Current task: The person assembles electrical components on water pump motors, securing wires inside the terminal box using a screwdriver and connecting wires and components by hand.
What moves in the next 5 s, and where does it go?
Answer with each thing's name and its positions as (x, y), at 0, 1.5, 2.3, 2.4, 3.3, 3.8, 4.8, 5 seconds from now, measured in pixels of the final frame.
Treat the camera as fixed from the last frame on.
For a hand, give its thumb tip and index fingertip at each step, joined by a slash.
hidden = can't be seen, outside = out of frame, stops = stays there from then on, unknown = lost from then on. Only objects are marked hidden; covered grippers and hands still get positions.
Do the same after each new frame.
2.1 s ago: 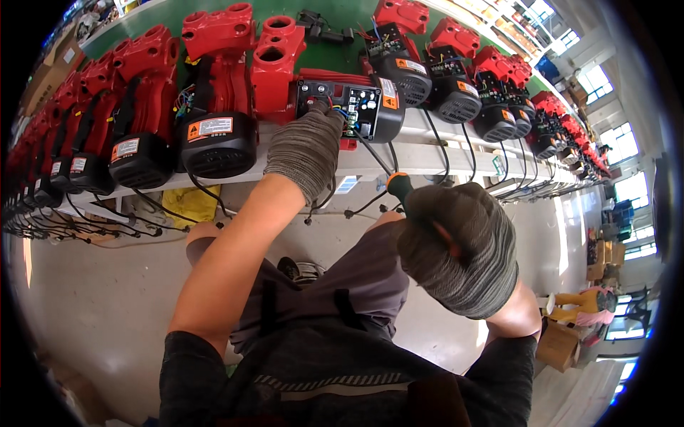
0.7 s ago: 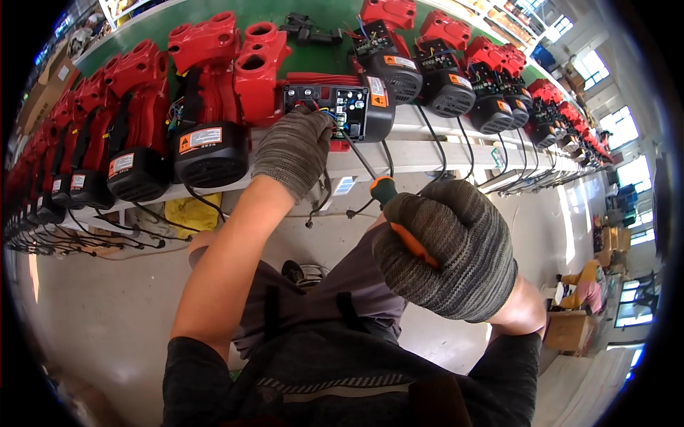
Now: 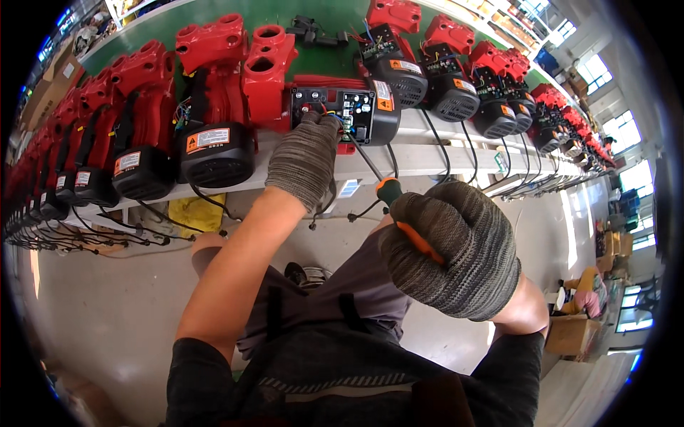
orange and green screwdriver: (387, 187) (380, 188) (373, 186) (369, 185) (383, 193) (383, 189) (398, 185) (391, 184)
right hand: (412, 257)/(388, 246) (405, 254)/(391, 234) (406, 255)/(402, 223) (393, 253)/(386, 219) (417, 265)/(391, 227) (402, 232)/(392, 212) (421, 221)/(418, 194) (406, 215)/(397, 178)

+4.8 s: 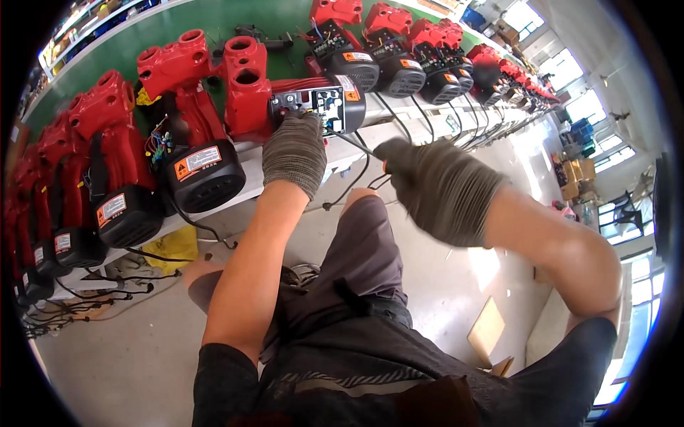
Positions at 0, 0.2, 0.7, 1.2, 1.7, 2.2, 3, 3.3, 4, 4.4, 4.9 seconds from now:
orange and green screwdriver: (387, 164) (384, 164) (385, 164) (394, 168) (393, 170) (408, 194) (406, 232) (401, 230) (404, 233) (397, 220) (334, 117)
left hand: (319, 129)/(314, 128) (320, 129)/(315, 128) (319, 127)/(313, 126) (317, 127)/(313, 126) (320, 134)/(315, 125) (315, 130)/(313, 124) (305, 134)/(302, 129) (301, 136)/(300, 130) (296, 134)/(296, 129) (274, 144)/(268, 130) (264, 150)/(267, 140)
right hand: (415, 190)/(405, 168) (404, 187)/(387, 159) (399, 180)/(387, 163) (392, 178)/(381, 162) (389, 176)/(376, 159) (408, 203)/(392, 173) (393, 245)/(385, 216) (392, 242)/(378, 214) (395, 244)/(382, 216) (388, 234)/(380, 212) (316, 130)/(321, 113)

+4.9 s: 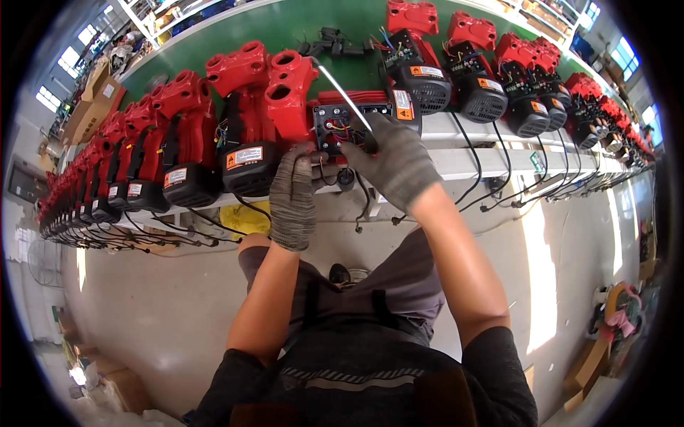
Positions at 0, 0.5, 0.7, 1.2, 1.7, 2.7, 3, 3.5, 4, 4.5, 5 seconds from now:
orange and green screwdriver: (373, 135) (378, 176) (372, 186) (379, 183) (372, 176) (450, 133) stops
black cylindrical capacitor: (345, 177) (345, 180) (337, 188) (353, 202) (350, 191) (347, 184) (344, 190) (372, 182) (354, 177) (333, 171) (333, 171)
thin red lead wires: (332, 144) (341, 151) (342, 156) (346, 161) (343, 153) (332, 149) (333, 149) (357, 149) (352, 151) (350, 150) (347, 154)
left hand: (303, 156)/(315, 146) (327, 161)/(335, 154) (334, 159)/(340, 153) (327, 169)/(345, 157) (326, 179)/(333, 159) (305, 158)/(317, 145) (317, 166)/(324, 150) (346, 159)/(350, 143) (347, 155)/(347, 144) (346, 158)/(352, 151) (338, 155)/(342, 147)
right hand: (355, 145)/(368, 128) (354, 169)/(359, 165) (346, 177)/(349, 173) (356, 172)/(355, 171) (357, 168)/(360, 159) (362, 185)/(365, 164) (349, 192)/(345, 181) (404, 180)/(387, 170) (367, 143)/(352, 137) (360, 152)/(358, 152) (362, 161)/(358, 140)

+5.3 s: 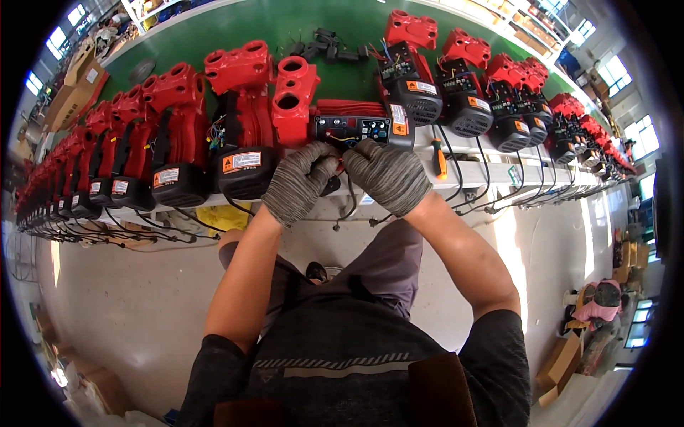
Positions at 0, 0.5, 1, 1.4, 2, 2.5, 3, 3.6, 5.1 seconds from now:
left hand: (335, 163)/(337, 156) (331, 163)/(335, 156) (331, 166)/(335, 159) (328, 165)/(333, 159) (331, 163)/(334, 157) (336, 167)/(340, 161) (332, 162)/(336, 158) (351, 174)/(351, 159) (389, 181)/(392, 159)
right hand: (359, 168)/(351, 157) (350, 168)/(348, 171) (341, 170)/(343, 172) (349, 172)/(345, 157) (347, 165)/(346, 173) (354, 171)/(351, 162) (360, 164)/(354, 149) (344, 77)/(341, 66) (285, 53)/(283, 57)

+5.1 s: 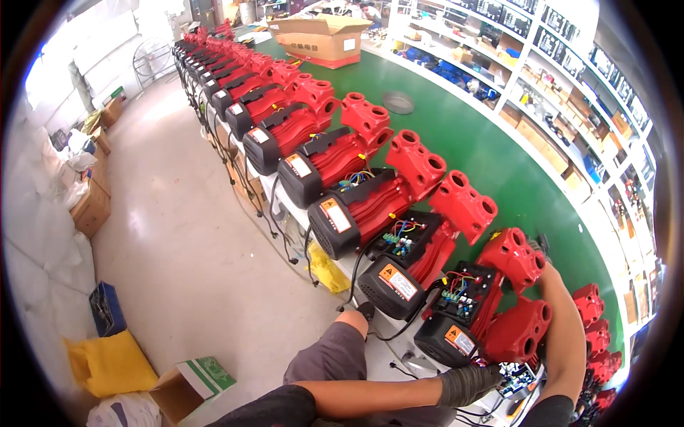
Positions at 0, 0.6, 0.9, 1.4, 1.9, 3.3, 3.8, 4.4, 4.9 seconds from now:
left hand: (479, 387)/(495, 375) (482, 375)/(493, 364) (497, 374)/(500, 369) (499, 356)/(494, 364) (478, 374)/(486, 361) (484, 370)/(489, 367) stops
right hand: (515, 237)/(509, 237) (558, 269)/(552, 266) (509, 392)/(515, 389) (476, 392)/(485, 389) (489, 405)/(488, 399) (487, 377)/(491, 370) (491, 382)/(495, 373) (489, 375)/(489, 371) (488, 377)/(491, 370)

